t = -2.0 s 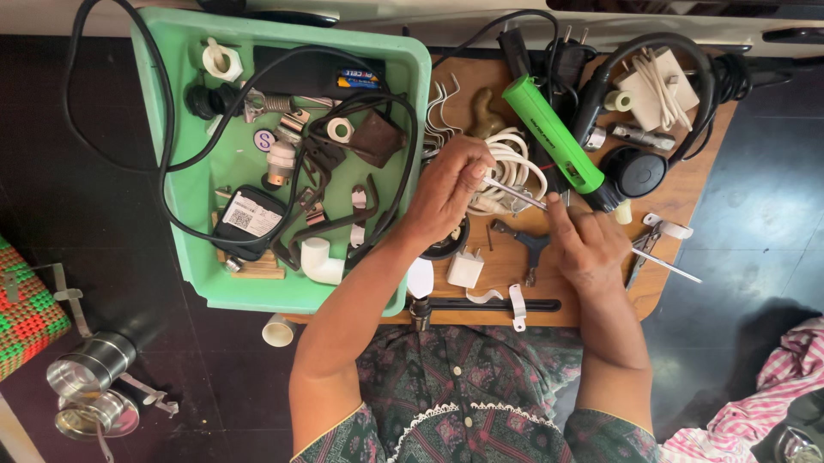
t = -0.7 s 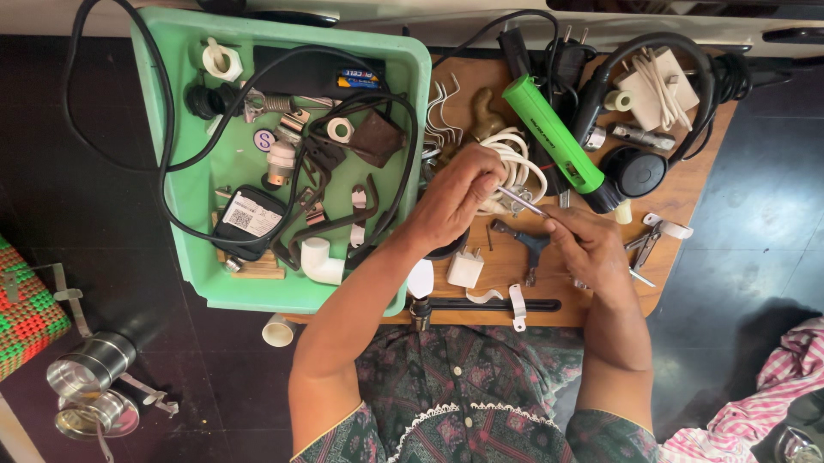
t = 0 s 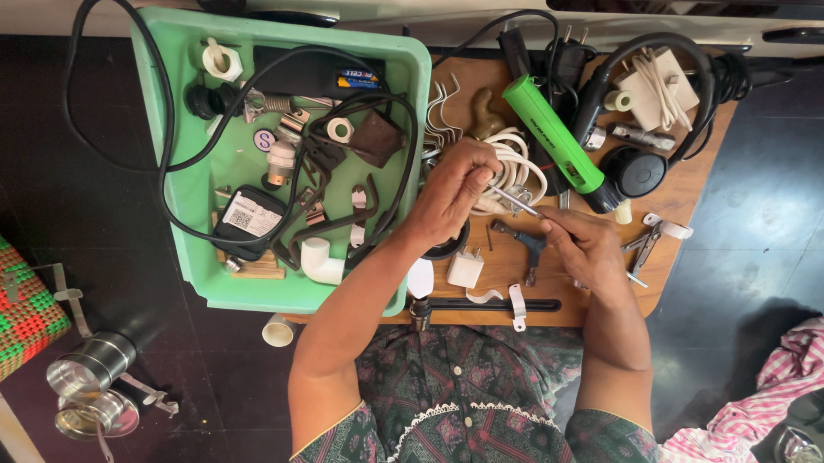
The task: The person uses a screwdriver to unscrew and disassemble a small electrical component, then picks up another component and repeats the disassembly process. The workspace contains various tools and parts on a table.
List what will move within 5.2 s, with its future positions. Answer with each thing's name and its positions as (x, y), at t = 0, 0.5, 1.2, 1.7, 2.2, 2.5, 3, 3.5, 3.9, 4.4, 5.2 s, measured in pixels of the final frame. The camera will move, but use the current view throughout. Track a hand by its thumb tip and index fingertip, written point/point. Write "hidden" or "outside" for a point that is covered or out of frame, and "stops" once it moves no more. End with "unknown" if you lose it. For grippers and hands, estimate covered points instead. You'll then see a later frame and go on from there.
long thin metal screwdriver: (570, 238) (581, 239) (572, 235) (577, 234) (607, 238) (582, 221) (584, 233) (587, 231) (588, 234) (626, 233) (589, 234)
small brown bulb holder: (488, 180) (494, 181) (487, 178) (493, 184) (486, 171) (474, 160) (482, 162) (488, 164) (490, 170) (501, 175) (494, 181)
left hand: (490, 170)/(494, 169) (498, 178)/(499, 173) (493, 171)/(494, 168) (501, 179)/(501, 170) (492, 168)/(494, 166) (481, 159)/(491, 153) (491, 166)/(503, 145) (486, 174)/(504, 143) (489, 175)/(516, 154) (495, 184)/(514, 158) (506, 194)/(514, 172)
right hand: (543, 222)/(543, 210) (545, 220)/(544, 204) (543, 220)/(542, 204) (547, 217)/(545, 212) (558, 207)/(558, 200) (550, 209)/(551, 193) (552, 218)/(552, 199) (557, 214)/(555, 193) (558, 217)/(556, 199) (572, 210)/(572, 195) (555, 218)/(549, 204)

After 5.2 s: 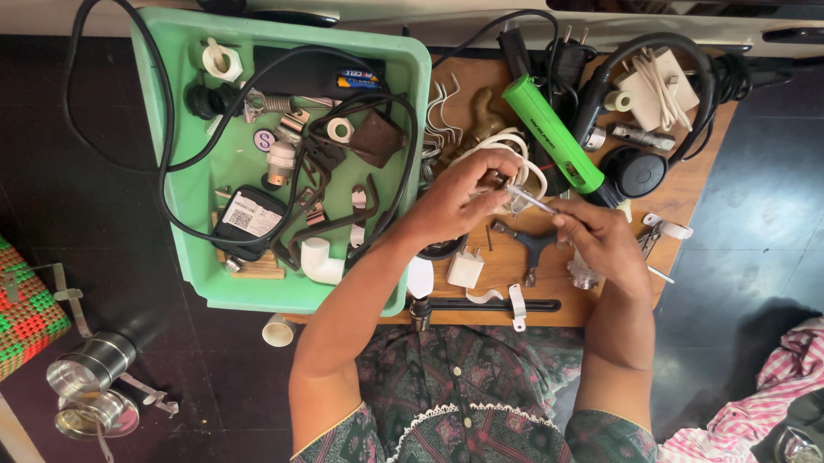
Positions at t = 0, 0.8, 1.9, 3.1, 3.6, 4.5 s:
left hand: (506, 194)/(514, 172) (506, 209)/(519, 180) (507, 218)/(521, 191) (503, 200)/(521, 179) stops
right hand: (556, 218)/(550, 204) (565, 225)/(559, 212) stops

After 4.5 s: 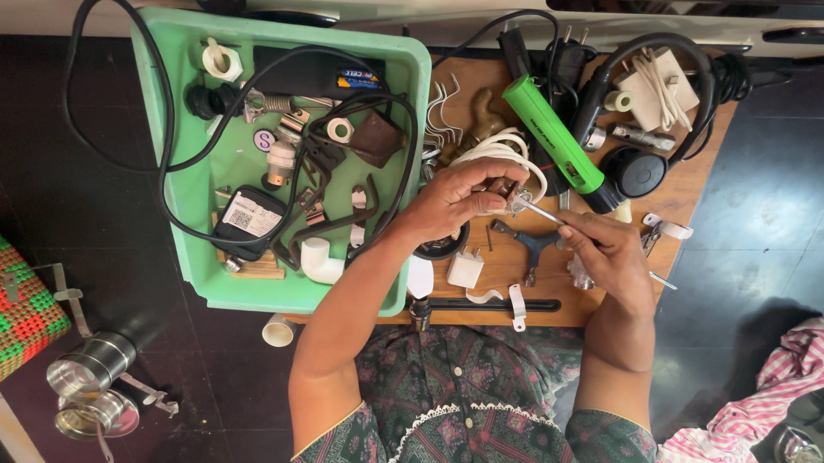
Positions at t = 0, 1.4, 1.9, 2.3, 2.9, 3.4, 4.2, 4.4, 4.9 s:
long thin metal screwdriver: (595, 242) (651, 260) (621, 230) (597, 237) (597, 236) (599, 235) (602, 234) (608, 226) (609, 236)
small brown bulb holder: (501, 189) (487, 190) (487, 159) (496, 172) (498, 171) (495, 166) (504, 167) stops
left hand: (505, 206)/(521, 176) (509, 184)/(502, 182) (478, 155)/(502, 149) (496, 167)/(510, 159) (506, 179)/(510, 154) (501, 178)/(509, 151) (499, 179)/(514, 147) stops
right hand: (562, 229)/(560, 214) (575, 215)/(567, 221) (586, 212)/(585, 192) (557, 219)/(560, 199) (556, 216)/(558, 195) (558, 214)/(561, 191) (560, 213)/(564, 192) (572, 216)/(570, 191) (568, 212)/(571, 195)

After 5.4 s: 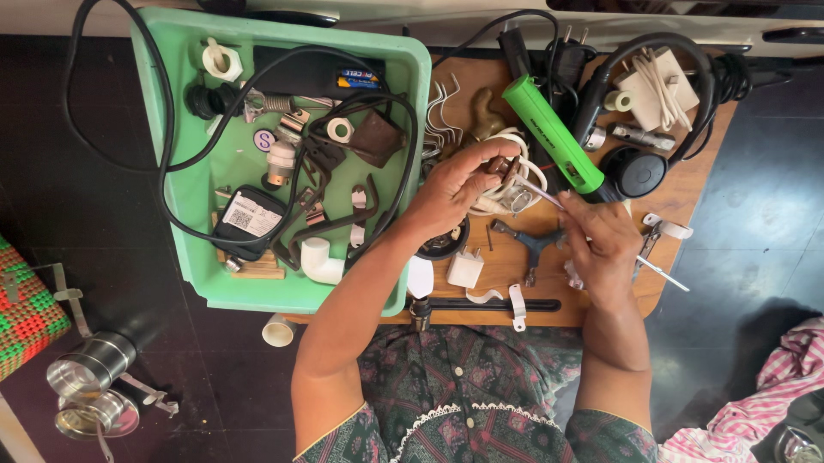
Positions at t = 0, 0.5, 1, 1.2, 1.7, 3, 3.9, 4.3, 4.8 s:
long thin metal screwdriver: (601, 233) (602, 234) (606, 234) (597, 234) (597, 244) (638, 233) (611, 231) (610, 227) (623, 225)
small brown bulb holder: (501, 168) (500, 170) (502, 173) (504, 184) (506, 181) (505, 182) (496, 177) (499, 190) (486, 163)
left hand: (497, 179)/(513, 149) (494, 179)/(511, 149) (502, 188)/(516, 159) (504, 197)/(519, 172) (505, 192)/(519, 164) (511, 194)/(518, 162) (499, 178)/(515, 158) (514, 194)/(530, 182) (491, 172)/(503, 143)
right hand: (561, 214)/(564, 193) (564, 214)/(568, 193) (561, 215)/(566, 195) (563, 214)/(559, 203) (562, 222)/(563, 213) (574, 213)/(577, 206) (581, 202)/(589, 200) (557, 202)/(560, 201) (578, 211)/(582, 192)

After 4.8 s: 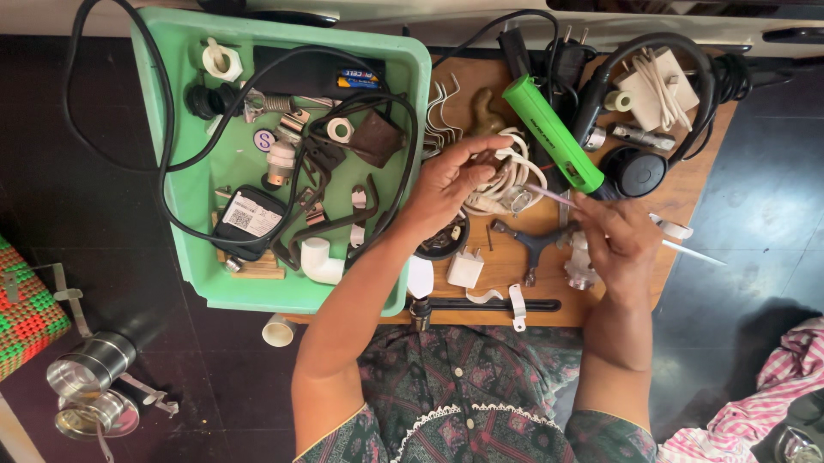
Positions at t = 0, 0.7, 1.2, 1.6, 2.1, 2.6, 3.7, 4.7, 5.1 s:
long thin metal screwdriver: (623, 225) (613, 225) (614, 228) (628, 229) (628, 233) (636, 229) (620, 238) (599, 238) (598, 241)
small brown bulb holder: (487, 163) (501, 170) (500, 169) (505, 171) (506, 173) (511, 181) (509, 183) (519, 224) (517, 222)
left hand: (491, 172)/(503, 143) (493, 176)/(508, 147) (496, 177)/(509, 146) (503, 189)/(513, 152) (507, 189)/(515, 153) (511, 196)/(517, 158) (515, 195)/(513, 162) (526, 253)/(533, 211) (523, 249)/(529, 216)
right hand: (579, 212)/(582, 192) (572, 209)/(574, 198) (572, 208)/(574, 201) (583, 211)/(580, 201) (567, 206)/(574, 189) (580, 204)/(582, 206) (564, 209)/(570, 205) (549, 234)/(549, 220) (547, 238)/(553, 232)

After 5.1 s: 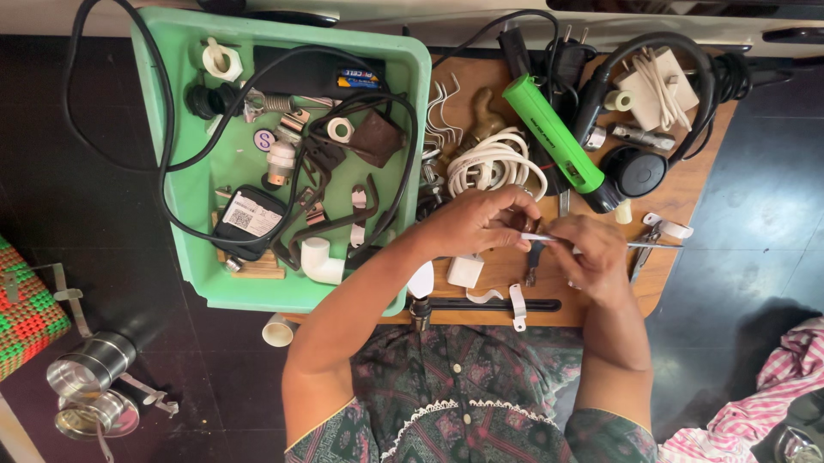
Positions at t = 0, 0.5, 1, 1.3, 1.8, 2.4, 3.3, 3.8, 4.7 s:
long thin metal screwdriver: (599, 242) (579, 239) (559, 261) (563, 271) (566, 270) (566, 267) (568, 261) (570, 258) (589, 226)
small brown bulb holder: (518, 223) (518, 211) (522, 235) (521, 239) (521, 238) (522, 238) (522, 235) (521, 231) (493, 188)
left hand: (524, 249)/(530, 216) (516, 227)/(530, 194) (514, 257)/(528, 221) (511, 262)/(526, 222) (511, 259)/(525, 221) (513, 257)/(525, 220) (512, 257)/(524, 218) (509, 253)/(523, 213) (463, 184)/(494, 162)
right hand: (548, 238)/(554, 232) (543, 230)/(556, 224) (544, 251)/(555, 240) (547, 254)/(554, 239) (544, 253)/(555, 238) (546, 251)/(557, 230) (547, 254)/(558, 230) (538, 260)/(560, 224) (506, 193)/(509, 145)

